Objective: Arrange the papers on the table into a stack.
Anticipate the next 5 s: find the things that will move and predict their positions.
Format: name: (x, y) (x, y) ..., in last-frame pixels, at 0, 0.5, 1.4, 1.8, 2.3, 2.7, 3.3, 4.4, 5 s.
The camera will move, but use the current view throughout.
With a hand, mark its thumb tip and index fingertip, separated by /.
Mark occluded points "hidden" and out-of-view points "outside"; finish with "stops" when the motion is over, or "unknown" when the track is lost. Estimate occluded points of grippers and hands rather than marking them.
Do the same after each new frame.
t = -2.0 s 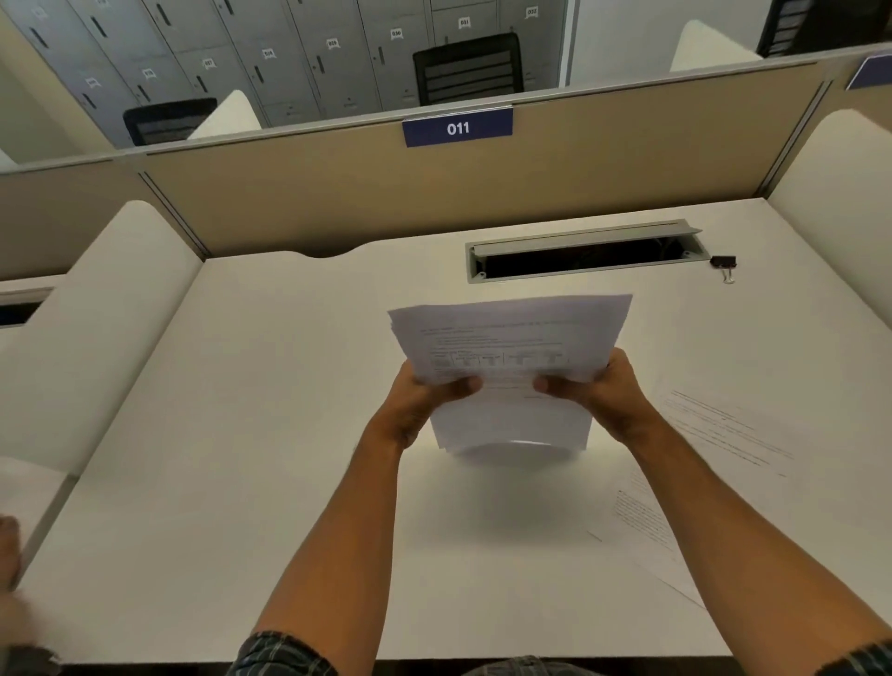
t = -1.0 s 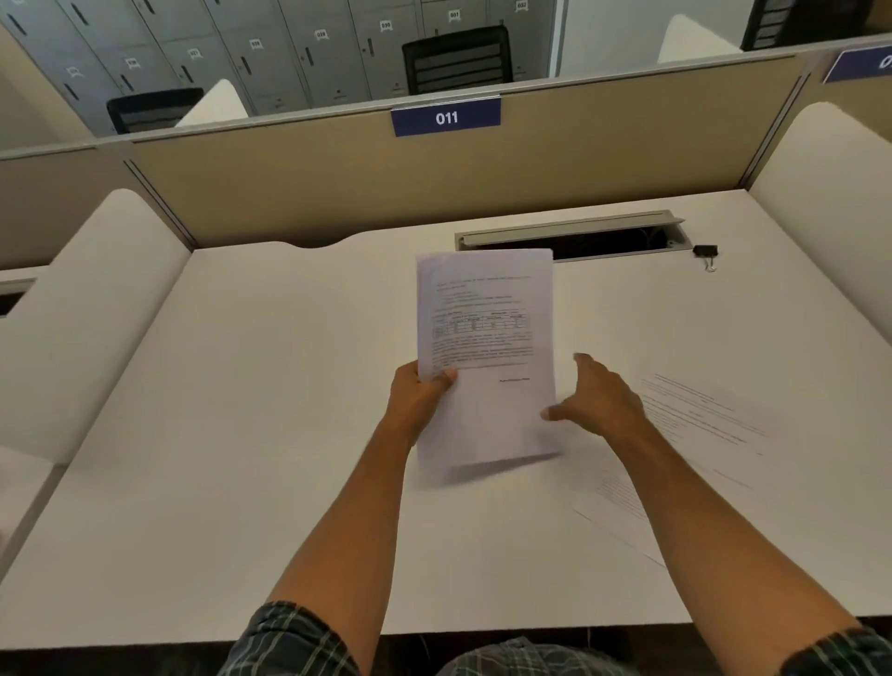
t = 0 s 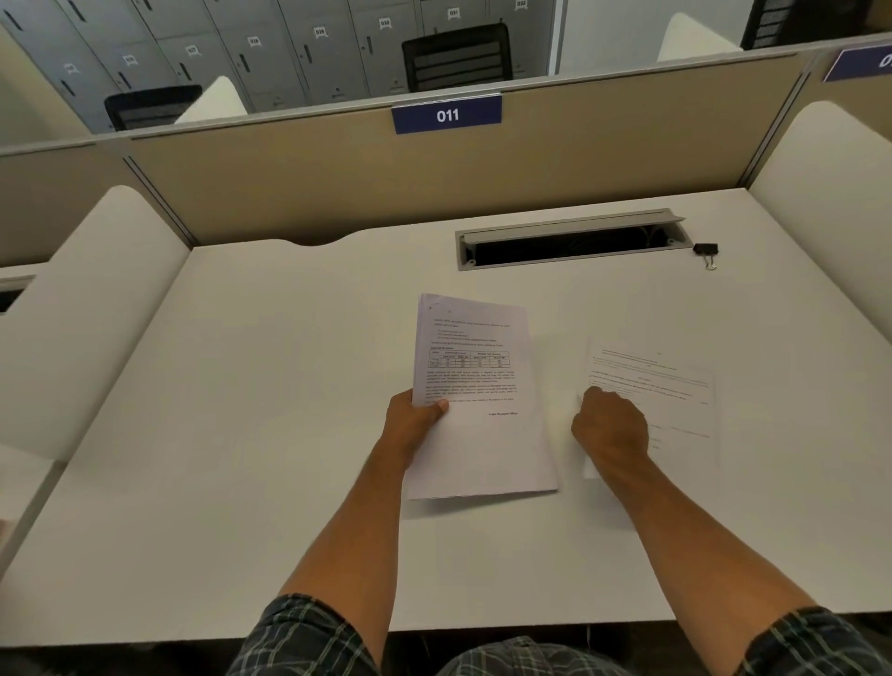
stack of printed papers: (479, 397) (484, 401) (501, 382) (504, 366) (502, 368) (507, 364) stops
printed paper sheet: (652, 421) (517, 384) (505, 383) (504, 370) (503, 370) (507, 366) stops
left hand: (448, 404)/(445, 391) (464, 403)/(463, 381) (426, 344)/(466, 357) (479, 376)/(469, 345) (485, 370)/(471, 337) (486, 363)/(473, 328) (480, 338)/(473, 311) (480, 296)/(485, 299) (446, 379)/(439, 352)
right hand: (600, 420)/(595, 419) (453, 399)/(468, 383) (535, 356)/(539, 345) (534, 369)/(537, 332) (527, 382)/(530, 345) (533, 370)/(537, 328) (538, 368)/(544, 332) (563, 381)/(568, 369) (574, 359)/(579, 333)

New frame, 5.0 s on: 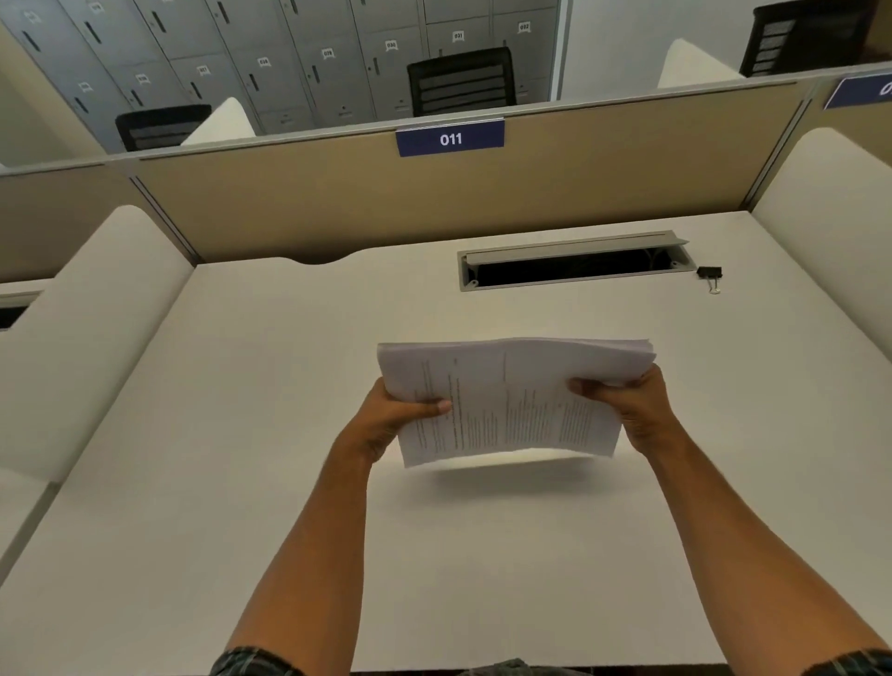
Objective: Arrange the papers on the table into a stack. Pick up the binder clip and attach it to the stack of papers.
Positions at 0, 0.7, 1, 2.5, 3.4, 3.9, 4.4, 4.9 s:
stack of printed papers: (513, 400) (513, 400) (528, 340) (495, 452) (445, 427) stops
printed paper sheet: (513, 400) (513, 400) (528, 340) (495, 452) (445, 427) stops
left hand: (447, 408)/(440, 379) (450, 407)/(441, 393) (446, 383)/(447, 367) (428, 437)/(426, 448) (473, 390)/(454, 358) (611, 332)/(594, 291) (702, 294)/(694, 260) (706, 286)/(710, 256)
right hand: (577, 389)/(583, 363) (569, 409)/(573, 396) (562, 384)/(571, 365) (541, 427)/(554, 420) (572, 395)/(583, 365) (662, 340)/(691, 312) (727, 295)/(748, 265) (726, 287)/(741, 264)

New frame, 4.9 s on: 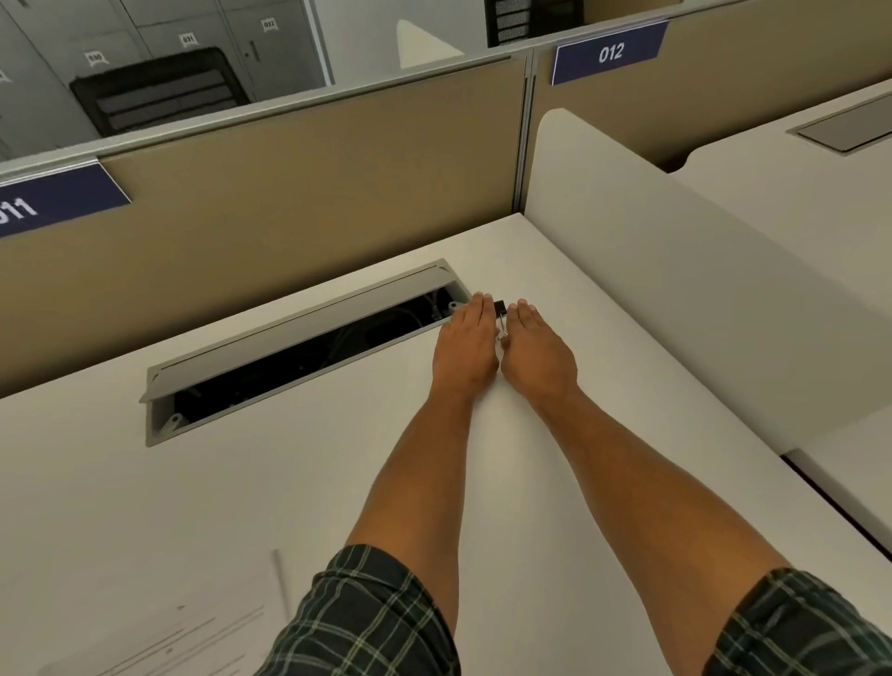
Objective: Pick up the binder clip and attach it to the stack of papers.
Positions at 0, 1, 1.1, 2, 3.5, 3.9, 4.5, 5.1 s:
black binder clip: (500, 309) (469, 395) (460, 411) outside outside outside outside outside
left hand: (491, 334)/(485, 294) (465, 417)/(473, 402) (455, 434)/(462, 418) outside outside outside outside outside
right hand: (511, 333)/(520, 297) (497, 416)/(491, 408) (479, 432)/(478, 424) outside outside outside outside outside

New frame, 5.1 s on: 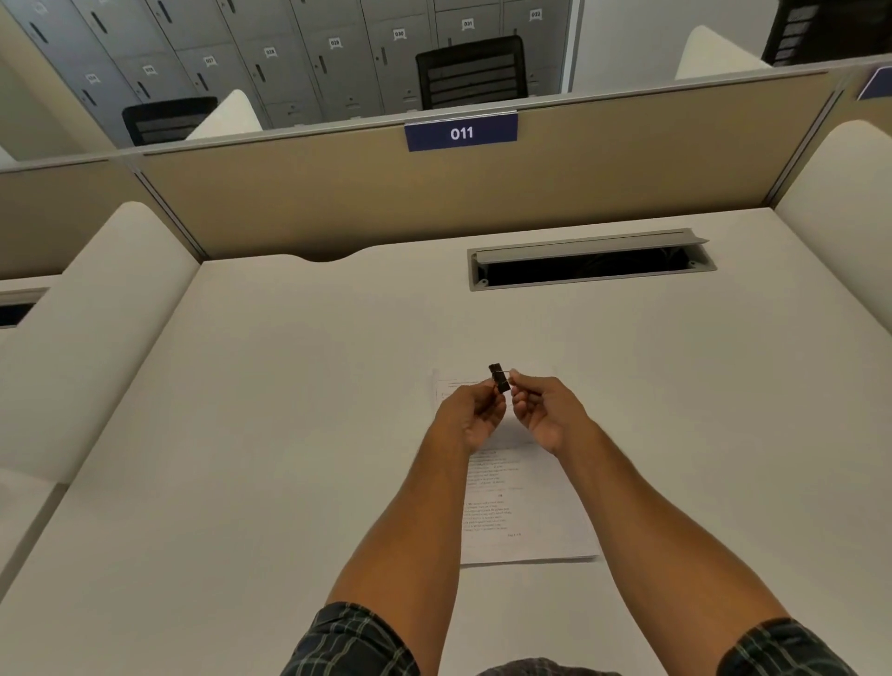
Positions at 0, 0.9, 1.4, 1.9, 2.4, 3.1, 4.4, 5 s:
black binder clip: (499, 378) (509, 379) (509, 391) (507, 397) (532, 391) (572, 379) stops
left hand: (497, 393)/(503, 388) (506, 386)/(512, 374) (512, 398)/(512, 379) (510, 406)/(509, 388) (506, 394)/(491, 404) (470, 404)/(440, 414) (475, 418)/(443, 408) (483, 431)/(457, 400)
right hand: (510, 376)/(511, 381) (498, 403)/(499, 376) (508, 402)/(503, 381) (505, 411)/(500, 392) (512, 404)/(513, 405) (569, 388)/(564, 406) stops

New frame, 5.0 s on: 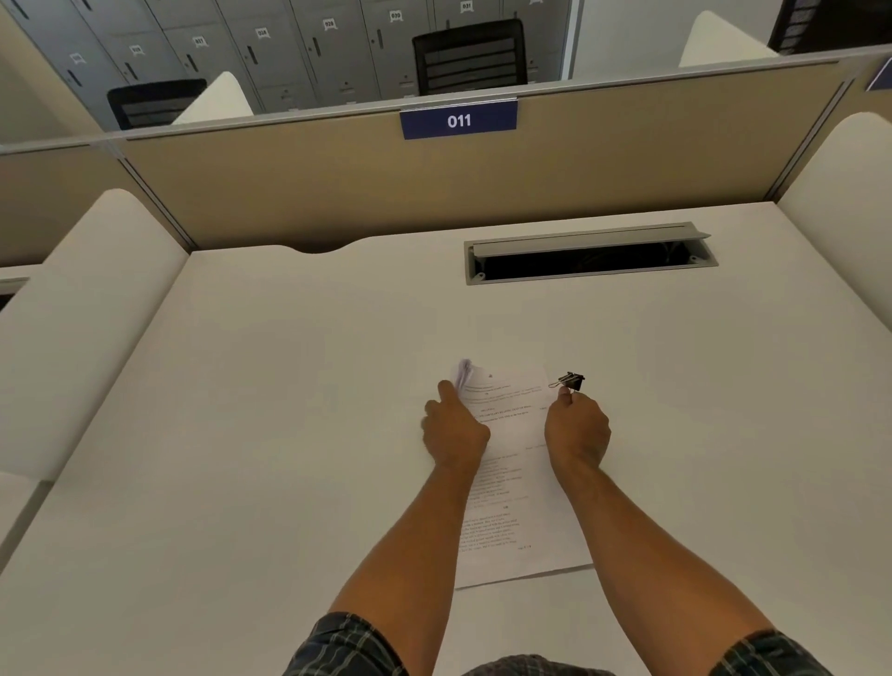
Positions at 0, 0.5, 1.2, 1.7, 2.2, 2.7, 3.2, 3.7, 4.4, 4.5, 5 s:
stack of printed papers: (511, 467) (497, 442) (511, 378) (514, 389) (506, 381) (506, 371) (506, 374) (502, 374) (493, 381) (492, 379) (486, 373)
printed paper sheet: (511, 467) (497, 442) (511, 378) (514, 389) (506, 381) (506, 371) (506, 374) (502, 374) (493, 381) (492, 379) (486, 373)
black binder clip: (571, 381) (588, 374) (641, 337) (644, 345) (641, 332) (637, 321) (638, 322) (640, 256) (444, 309) (440, 307) (436, 301)
left hand: (478, 430)/(452, 398) (474, 401)/(454, 382) (490, 363)/(478, 324) (492, 383)/(483, 339) (479, 372)/(467, 331) (475, 358)/(468, 326) (438, 316)/(455, 316) (431, 305)/(445, 311) (428, 305)/(441, 302) (426, 306)/(439, 304) (428, 302)/(438, 309)
right hand: (574, 390)/(563, 407) (578, 380)/(556, 399) (616, 338)/(591, 349) (619, 344)/(592, 355) (614, 332)/(589, 329) (611, 323)/(585, 327) (614, 326)/(593, 321) (621, 265)/(592, 258) (443, 321)/(458, 362) (443, 315)/(448, 345) (456, 292)/(451, 288)

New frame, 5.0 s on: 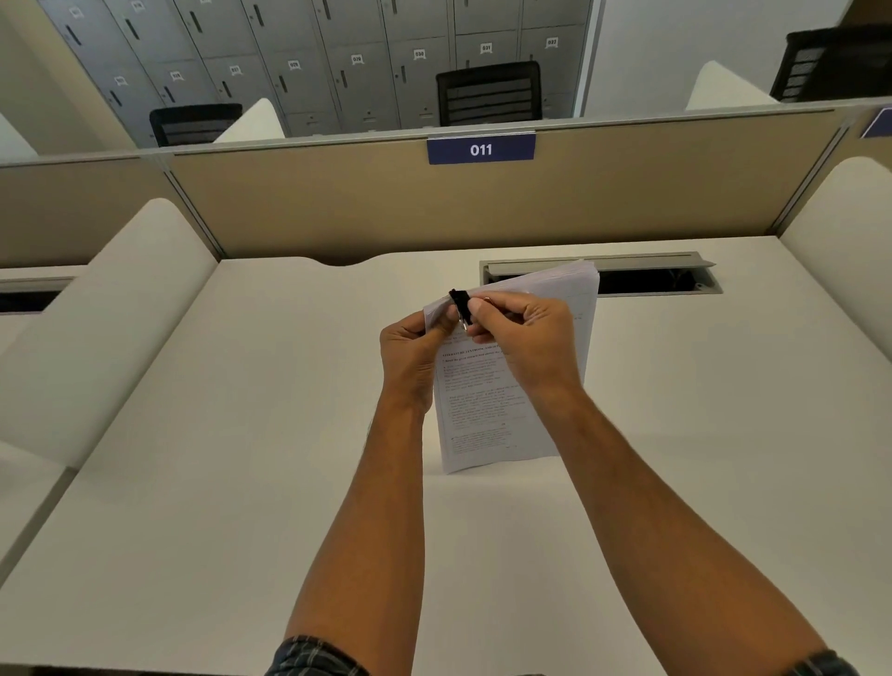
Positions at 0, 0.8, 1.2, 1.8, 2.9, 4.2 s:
black binder clip: (461, 305) (464, 293) (469, 297) (606, 323) (611, 375) (460, 345)
left hand: (452, 307)/(462, 314) (451, 306)/(457, 310) (454, 304)/(457, 306) (450, 315)/(456, 315) (435, 319)/(444, 318) (437, 312)/(446, 315)
right hand: (480, 298)/(476, 294) (468, 302)/(489, 285) (469, 310)/(496, 285) (613, 317)/(618, 291) (569, 366)/(564, 346) (421, 333)/(435, 344)

